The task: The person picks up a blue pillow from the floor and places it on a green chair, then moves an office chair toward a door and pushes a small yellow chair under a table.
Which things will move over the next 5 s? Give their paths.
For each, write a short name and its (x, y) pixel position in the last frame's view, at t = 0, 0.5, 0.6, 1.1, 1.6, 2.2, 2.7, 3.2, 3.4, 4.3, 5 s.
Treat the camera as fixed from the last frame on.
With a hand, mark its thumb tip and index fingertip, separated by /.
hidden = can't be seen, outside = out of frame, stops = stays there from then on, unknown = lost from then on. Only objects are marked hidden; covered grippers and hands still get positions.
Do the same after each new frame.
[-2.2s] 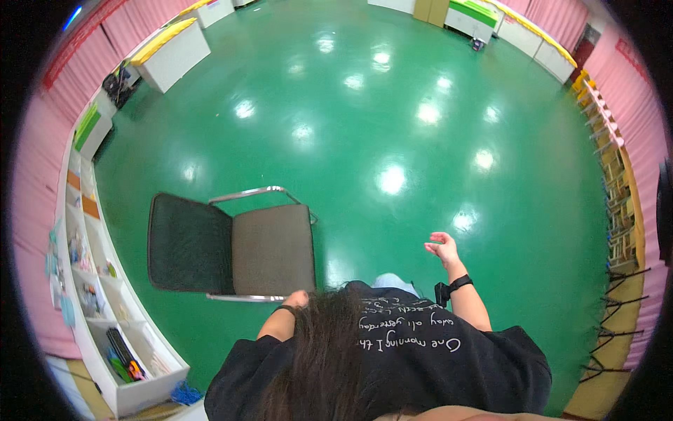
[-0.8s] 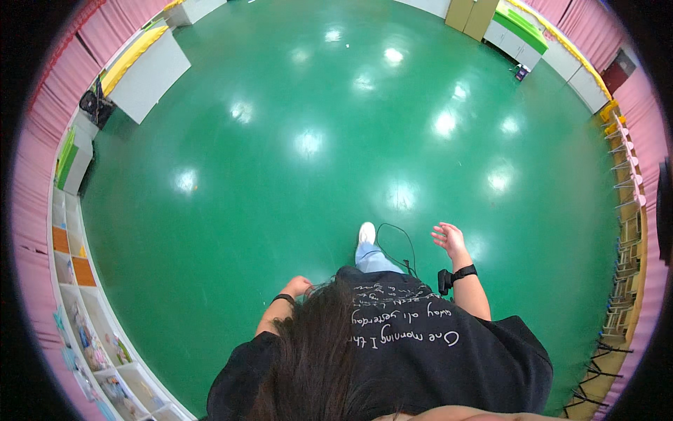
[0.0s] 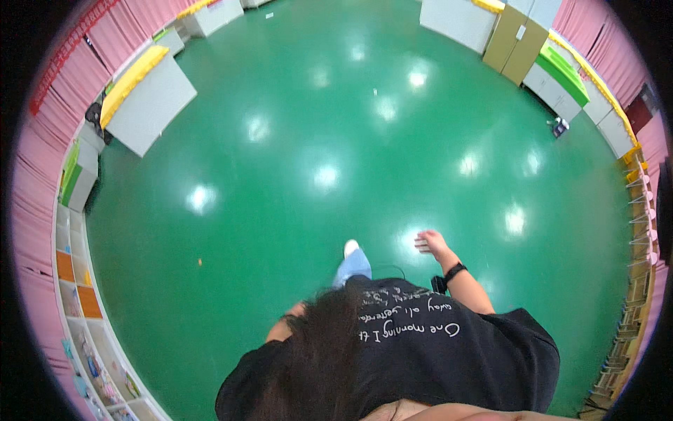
white S-shaped hook: (375, 92) (375, 92) (375, 92) (375, 92) (375, 92) (375, 92) (375, 97) (378, 86) (386, 79) (439, 91) (486, 125)
left hand: (314, 306)/(314, 309) (321, 201)/(318, 205) (322, 184)/(320, 188) (326, 121)/(329, 124) (326, 84)/(326, 87) (357, 70)/(357, 69) (353, 75)/(354, 70) (354, 70)/(356, 68) (356, 71)/(357, 72) (372, 66)/(371, 67) (468, 94)/(467, 97)
right hand: (421, 235)/(419, 235) (423, 146)/(420, 148) (424, 133)/(422, 135) (403, 73)/(401, 75) (402, 53)/(401, 55) (386, 76)/(386, 78) (375, 101)/(374, 99) (379, 89)/(381, 89) (385, 82)/(389, 82) (437, 93)/(439, 97) (486, 128)/(484, 130)

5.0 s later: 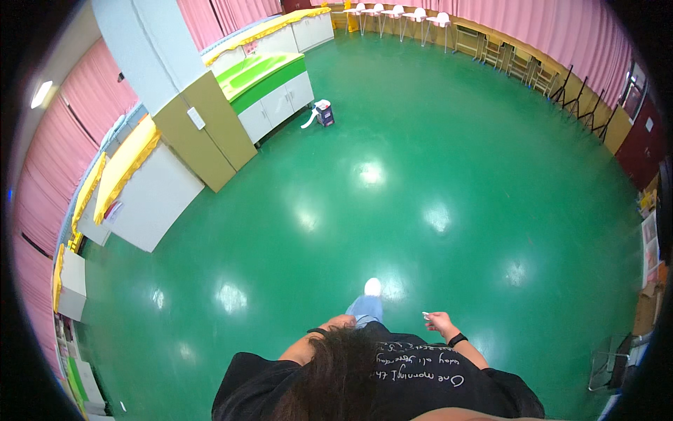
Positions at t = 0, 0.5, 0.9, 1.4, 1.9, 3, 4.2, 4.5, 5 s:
white S-shaped hook: (426, 315) (454, 225) (466, 174) (440, 132) (427, 100) (397, 51) (379, 31) (378, 30) (371, 22)
left hand: (353, 323)/(354, 320) (338, 241)/(335, 241) (366, 184)/(365, 186) (363, 154)/(361, 158) (369, 92)/(368, 95) (348, 68)/(347, 70) (345, 44)/(345, 46) (346, 38)/(346, 40) (347, 28)/(347, 30)
right hand: (427, 315)/(427, 315) (454, 223)/(456, 224) (465, 172)/(464, 174) (441, 130)/(443, 130) (426, 98)/(427, 100) (395, 50)/(396, 51) (378, 31)/(379, 32) (378, 29)/(379, 29) (370, 22)/(371, 22)

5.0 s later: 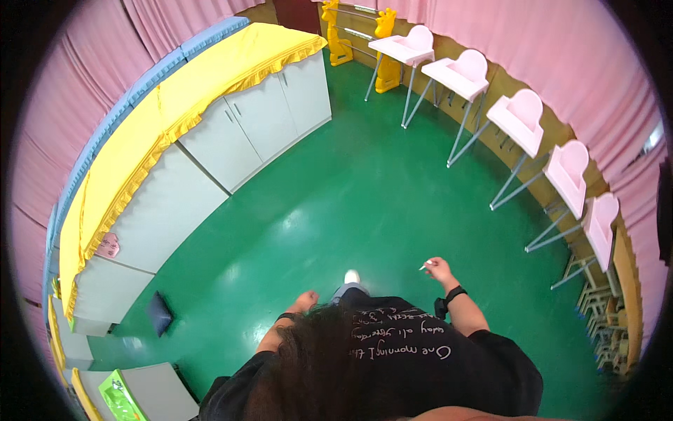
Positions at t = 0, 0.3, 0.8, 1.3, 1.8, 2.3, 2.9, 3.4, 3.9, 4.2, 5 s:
white S-shaped hook: (426, 264) (413, 190) (413, 102) (388, 61) (370, 29) (360, 13) (359, 10) (370, 9) stops
left hand: (316, 297)/(313, 299) (306, 267)/(303, 270) (325, 176)/(324, 179) (335, 129)/(336, 130) (332, 76)/(332, 79) (339, 46)/(341, 48) (324, 47)/(326, 49) (330, 34)/(331, 36) (354, 11)/(357, 10) (365, 13)/(368, 8) (365, 13)/(369, 11)
right hand: (426, 263)/(429, 262) (414, 189)/(416, 186) (414, 100)/(415, 101) (390, 59)/(389, 60) (369, 27)/(370, 29) (362, 13)/(362, 15) (361, 9)/(361, 11) (368, 9)/(370, 10) (370, 12)/(373, 11) stops

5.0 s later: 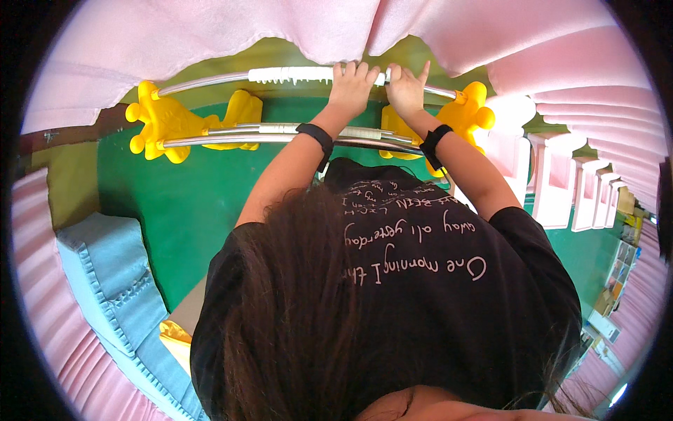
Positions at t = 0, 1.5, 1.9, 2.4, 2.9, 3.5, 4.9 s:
left hand: (364, 84)/(376, 69) (364, 87)/(377, 69) (367, 91)/(377, 68) (467, 198)/(477, 197) (499, 284)/(499, 286) (500, 314)/(497, 315) (466, 365)/(465, 363)
right hand: (396, 78)/(394, 69) (397, 89)/(395, 80) (463, 164)/(464, 153) (504, 280)/(507, 275) (485, 338)/(486, 335) (458, 360)/(456, 360) (423, 420)/(421, 419)

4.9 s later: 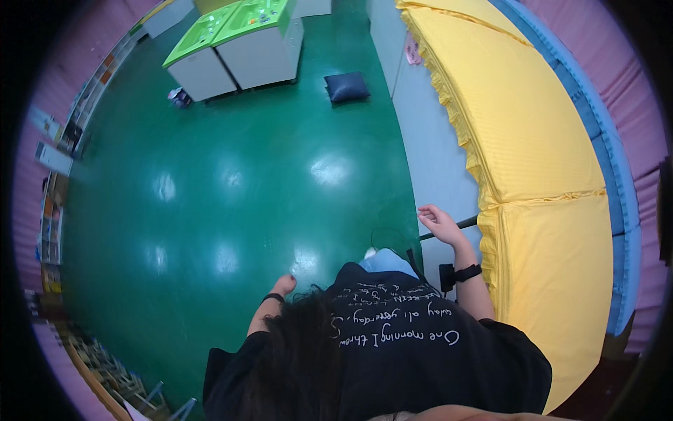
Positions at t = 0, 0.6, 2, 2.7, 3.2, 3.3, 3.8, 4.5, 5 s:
dark blue pillow: (346, 87) (346, 87) (346, 87) (352, 85) (328, 65) (319, 61) (309, 45) (314, 13) outside
left hand: (294, 281)/(294, 281) (321, 174)/(321, 176) (335, 97)/(333, 101) (345, 91)/(342, 96) (328, 60)/(326, 63) (319, 55)/(316, 58) (304, 46)/(298, 47) (315, 12)/(310, 15) outside
right hand: (423, 218)/(422, 211) (424, 80)/(423, 79) (405, 13)/(407, 2) (405, 14)/(409, 2) (404, 14)/(410, 4) (403, 12)/(410, 5) outside outside outside

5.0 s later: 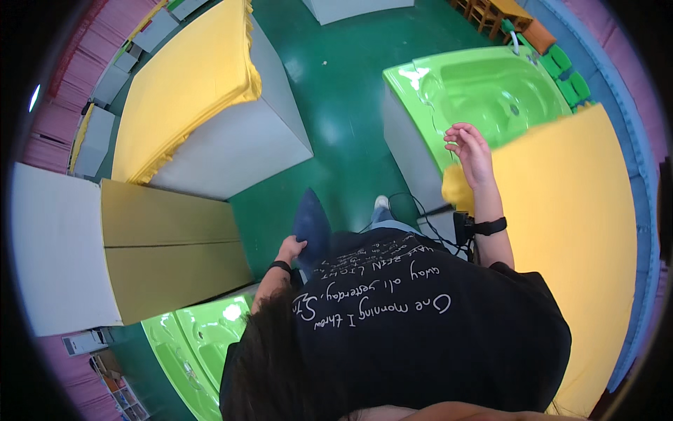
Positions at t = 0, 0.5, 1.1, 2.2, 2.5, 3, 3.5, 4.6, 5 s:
dark blue pillow: (311, 229) (314, 94) (340, 15) outside outside (524, 8) (547, 19) (555, 49) (556, 50)
left hand: (306, 241)/(301, 242) (307, 100)/(302, 98) (350, 13)/(347, 15) outside outside outside (476, 6)/(474, 8) (521, 13)/(519, 14) (524, 15)/(522, 17)
right hand: (463, 132)/(455, 128) (384, 26)/(380, 26) outside outside outside/(495, 0) (529, 19)/(537, 20) (552, 29)/(557, 30) (563, 60)/(561, 56) (564, 61)/(563, 58)

